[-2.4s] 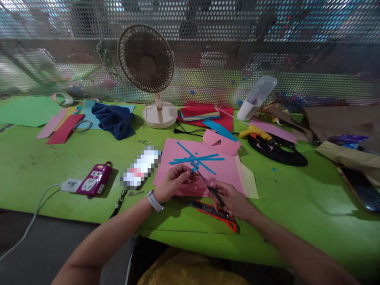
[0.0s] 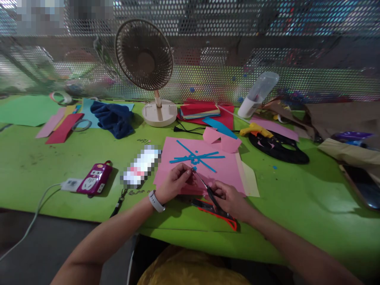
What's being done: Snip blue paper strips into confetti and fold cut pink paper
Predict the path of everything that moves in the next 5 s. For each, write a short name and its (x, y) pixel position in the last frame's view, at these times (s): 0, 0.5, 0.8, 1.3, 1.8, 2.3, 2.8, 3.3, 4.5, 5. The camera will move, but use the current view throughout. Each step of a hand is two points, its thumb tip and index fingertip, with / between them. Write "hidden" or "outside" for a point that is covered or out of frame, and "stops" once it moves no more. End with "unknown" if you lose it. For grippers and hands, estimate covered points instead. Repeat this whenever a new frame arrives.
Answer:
black-handled scissors: (208, 190) (208, 189) (208, 189) (208, 189) (208, 188) (226, 167) (225, 168) (229, 165) stops
long blue paper strip: (196, 157) (196, 157) (196, 157) (196, 157) (196, 157) (196, 157) (196, 157) (198, 158) (188, 146) (184, 154)
left hand: (194, 170)/(192, 174) (194, 171)/(192, 175) (195, 172)/(192, 176) (194, 171)/(192, 175) (194, 171)/(192, 175) (173, 149)/(174, 151) (188, 128)/(187, 131) (185, 151)/(189, 144) (175, 143)/(180, 143) (188, 145)/(184, 144)
right hand: (205, 195)/(211, 196) (203, 196)/(211, 197) (203, 195)/(211, 196) (203, 195)/(210, 196) (205, 193)/(210, 196) (224, 174)/(225, 178) (224, 175)/(225, 178) (225, 173)/(227, 175) (226, 172)/(228, 174) (232, 169)/(224, 171)

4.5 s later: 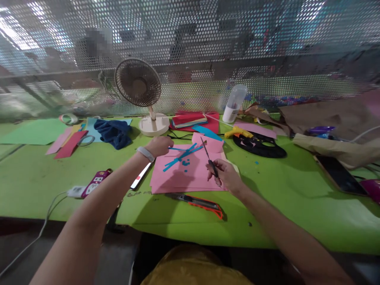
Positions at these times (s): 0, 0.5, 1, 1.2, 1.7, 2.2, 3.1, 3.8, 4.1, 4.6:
black-handled scissors: (210, 162) (209, 159) (218, 154) (217, 154) (212, 161) (208, 168) (220, 158) (215, 159) (206, 168) (200, 172)
long blue paper strip: (177, 150) (170, 153) (192, 172) (189, 176) (192, 171) (186, 174) (190, 182) (175, 185) (174, 182) (169, 182)
left hand: (167, 148)/(172, 148) (175, 148)/(172, 147) (192, 178)/(190, 182) (191, 182)/(188, 186) (191, 176)/(189, 183) (193, 177)/(190, 185) (191, 184)/(190, 184) (190, 176)/(191, 179) (187, 171)/(188, 176) (185, 168)/(186, 170)
right hand: (207, 166)/(211, 169) (210, 163)/(207, 167) (214, 158)/(212, 159) (214, 158)/(211, 160) (207, 174)/(203, 166) (207, 184)/(198, 171) (217, 163)/(209, 160) (208, 171)/(205, 164) (200, 180)/(199, 173) (197, 180)/(199, 180)

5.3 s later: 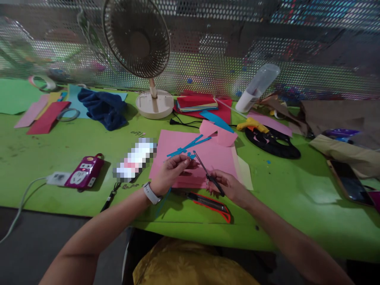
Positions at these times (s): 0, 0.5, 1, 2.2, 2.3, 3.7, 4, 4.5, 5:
long blue paper strip: (172, 182) (171, 186) (170, 189) (170, 189) (170, 189) (170, 186) stops
left hand: (192, 160)/(192, 161) (190, 160)/(194, 149) (192, 163)/(198, 156) (193, 163)/(199, 159) (192, 163)/(198, 159) (191, 163)/(197, 160) (191, 162)/(195, 161) stops

